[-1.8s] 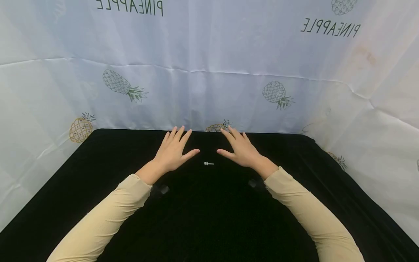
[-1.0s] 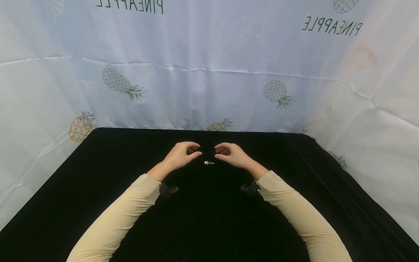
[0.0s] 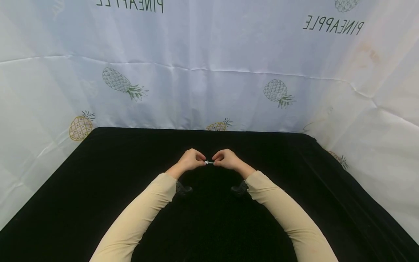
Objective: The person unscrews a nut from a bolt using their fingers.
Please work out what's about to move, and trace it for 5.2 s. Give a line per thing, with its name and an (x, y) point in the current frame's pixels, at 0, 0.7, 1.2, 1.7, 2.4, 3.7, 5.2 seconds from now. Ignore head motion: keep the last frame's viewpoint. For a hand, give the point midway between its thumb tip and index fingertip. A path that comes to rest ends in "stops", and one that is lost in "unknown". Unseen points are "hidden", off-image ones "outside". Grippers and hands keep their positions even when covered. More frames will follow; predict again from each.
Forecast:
silver metal bolt: (209, 163) (210, 163) (209, 158) (209, 153) stops
small silver nut: (208, 163) (208, 163) (207, 158) (207, 153) stops
left hand: (205, 163) (206, 163) (206, 158) (204, 153) stops
right hand: (213, 164) (213, 165) (213, 160) (213, 154) (213, 151) (206, 154) (206, 153)

